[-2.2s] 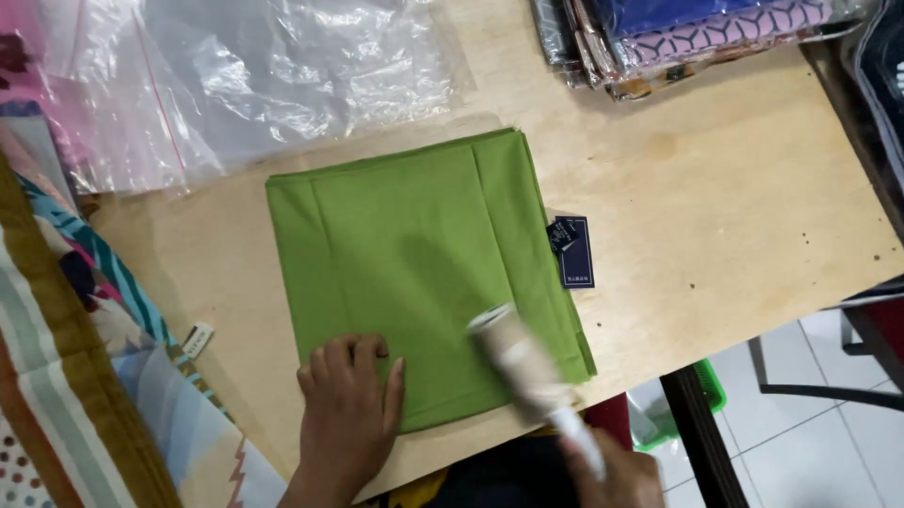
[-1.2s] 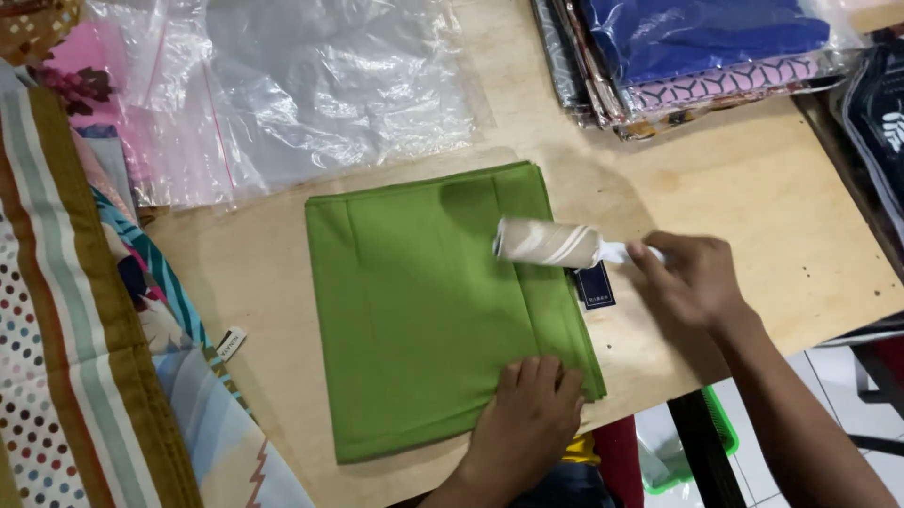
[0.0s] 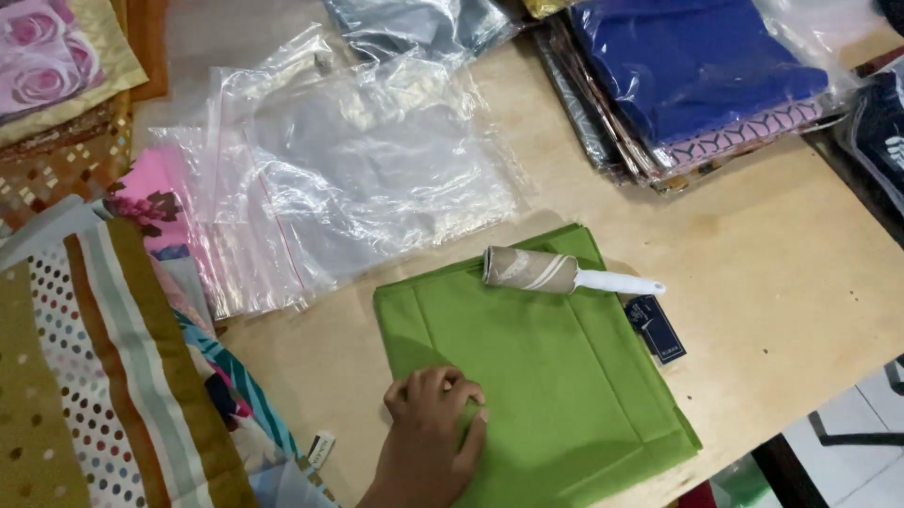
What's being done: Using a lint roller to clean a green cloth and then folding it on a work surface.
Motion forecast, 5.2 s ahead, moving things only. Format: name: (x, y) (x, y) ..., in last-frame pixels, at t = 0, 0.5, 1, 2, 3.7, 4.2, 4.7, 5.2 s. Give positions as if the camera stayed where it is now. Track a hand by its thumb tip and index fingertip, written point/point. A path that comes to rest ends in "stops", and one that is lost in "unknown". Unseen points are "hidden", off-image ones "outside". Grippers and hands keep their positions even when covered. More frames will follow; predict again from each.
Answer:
left hand: (483, 417)/(479, 406) (482, 425)/(476, 408) (485, 422)/(480, 398) (485, 426)/(471, 406) (502, 439)/(488, 396) (506, 441)/(492, 398) (506, 450)/(503, 409) (672, 506)/(673, 468)

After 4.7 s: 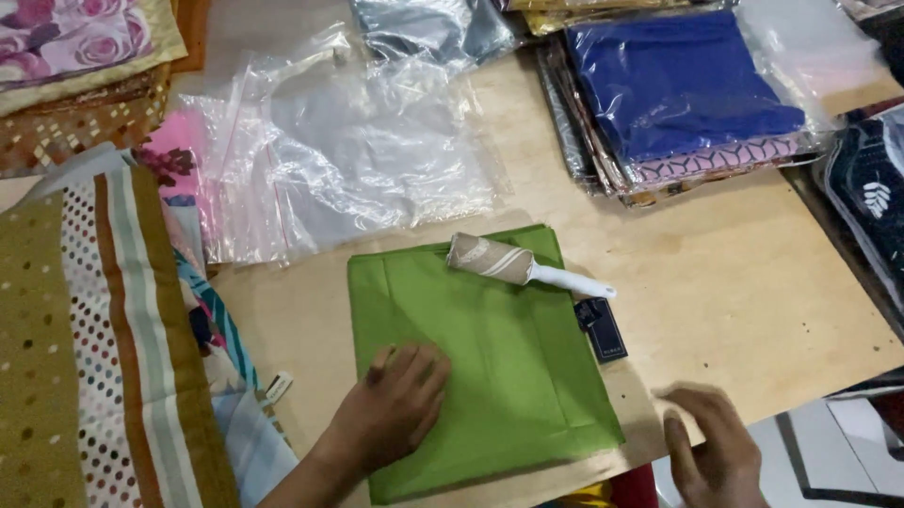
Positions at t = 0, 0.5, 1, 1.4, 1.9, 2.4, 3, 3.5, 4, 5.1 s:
lint roller with white handle: (514, 265) (510, 260) (544, 233) (548, 277) (568, 283) (564, 273) (579, 214) (579, 239) (572, 256) (564, 253)
left hand: (437, 403)/(439, 367) (570, 466)/(581, 437) (564, 454)/(571, 447) (555, 453)/(564, 449) (551, 445)/(566, 429) (556, 450)/(568, 429) (552, 440)/(560, 430) (555, 454)/(569, 431) (552, 448)/(553, 440) (553, 452)/(555, 443)
right hand: (671, 416)/(658, 395) (558, 282)/(556, 267) (601, 235)/(596, 265) (595, 246)/(591, 268) (608, 239)/(610, 273) (615, 233)/(613, 265) (636, 211)/(642, 258) (635, 224)/(632, 263) stops

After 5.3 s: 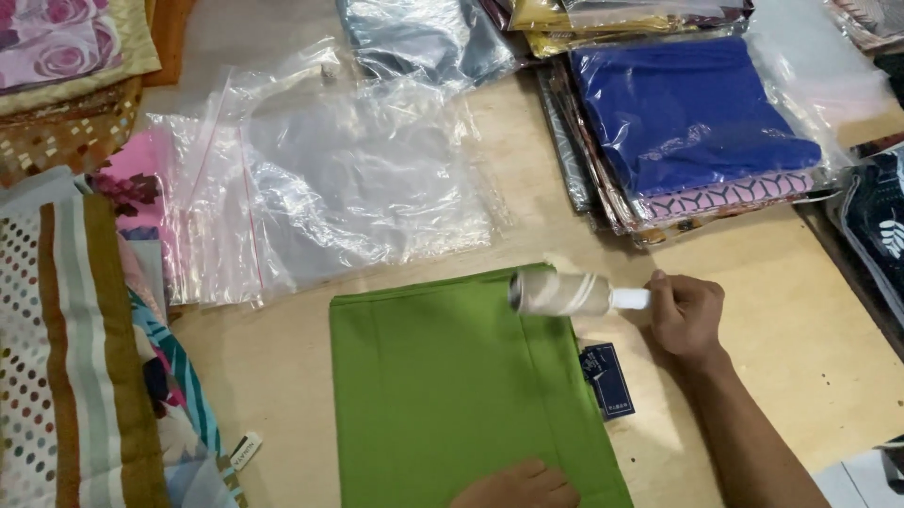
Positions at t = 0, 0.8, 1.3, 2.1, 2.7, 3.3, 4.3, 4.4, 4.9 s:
lint roller with white handle: (583, 295) (583, 322) (578, 287) (576, 262) (569, 312) (578, 296) (441, 450) (419, 447) outside
left hand: outside outside outside outside outside outside (345, 346)/(325, 340) (352, 350)/(327, 339) (352, 342)/(329, 337)
right hand: (656, 276)/(649, 311) (651, 279)/(648, 317) (655, 269)/(654, 314) (655, 265)/(660, 313) (643, 274)/(634, 311) (644, 274)/(640, 315) (514, 440)/(521, 426) (486, 430)/(508, 427) (512, 472)/(529, 491)

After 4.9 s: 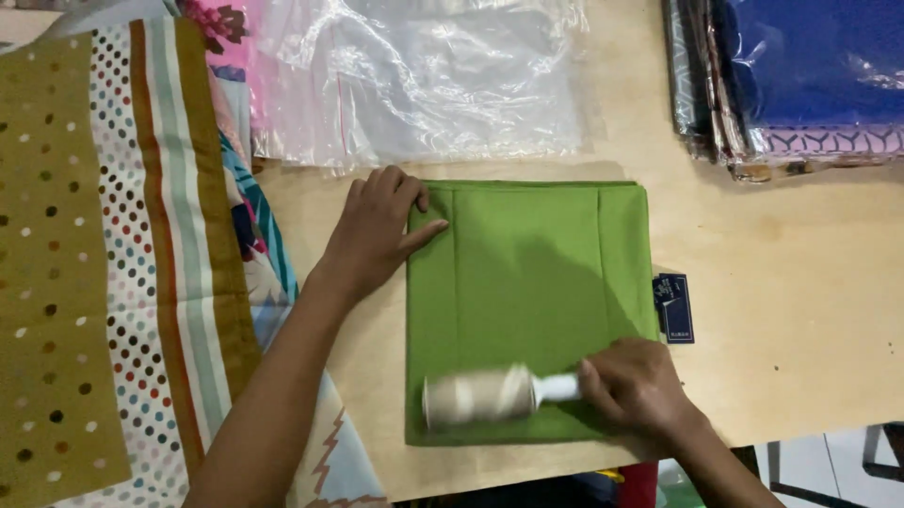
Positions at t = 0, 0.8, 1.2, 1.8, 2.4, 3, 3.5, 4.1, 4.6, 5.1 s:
lint roller with white handle: (506, 392) (658, 378) (777, 39) (851, 35) (843, 48) (843, 48) (843, 48) (843, 48) (825, 47) (580, 230)
green cloth with navy tag: (531, 310) (531, 310) (531, 310) (531, 310) (533, 317) (550, 323) (601, 213) (537, 299) stops
left hand: (442, 222)/(419, 213) (457, 223)/(425, 210) (455, 203)/(430, 175) (451, 196)/(444, 168) (449, 214)/(443, 182) (446, 195)/(442, 209) (445, 347)/(470, 324) (445, 431)/(455, 402) (504, 410)/(511, 384) (501, 410)/(504, 383)
right hand: (585, 368)/(592, 390) (727, 321)/(747, 365) (790, 130)/(775, 133) (820, 106)/(850, 81) (606, 224)/(607, 174) (664, 226)/(659, 224) (770, 316)/(764, 289) (644, 417)/(649, 405) (817, 83)/(850, 81) (640, 245)/(638, 246)

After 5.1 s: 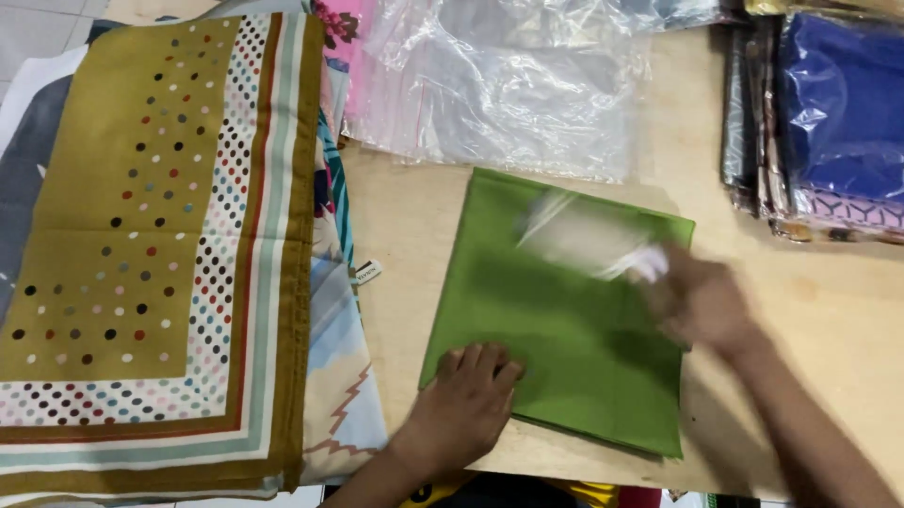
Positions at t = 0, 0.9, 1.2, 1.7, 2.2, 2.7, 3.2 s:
lint roller with white handle: (610, 247) (697, 201) outside (895, 128) stops
green cloth with navy tag: (562, 310) (562, 310) (562, 310) (560, 308) (575, 291) (564, 347) (576, 305)
left hand: (508, 395)/(515, 373) (508, 400)/(517, 372) (509, 376)/(513, 356) (507, 197)/(471, 185) (523, 180)/(526, 140) (470, 482)/(490, 434) (485, 316)/(498, 280)
right hand: (666, 272)/(664, 273) (722, 229)/(737, 237) (896, 130)/(897, 147) (643, 239)/(659, 190) (703, 232)/(710, 230) (665, 496)/(662, 452) (695, 346)/(693, 332)

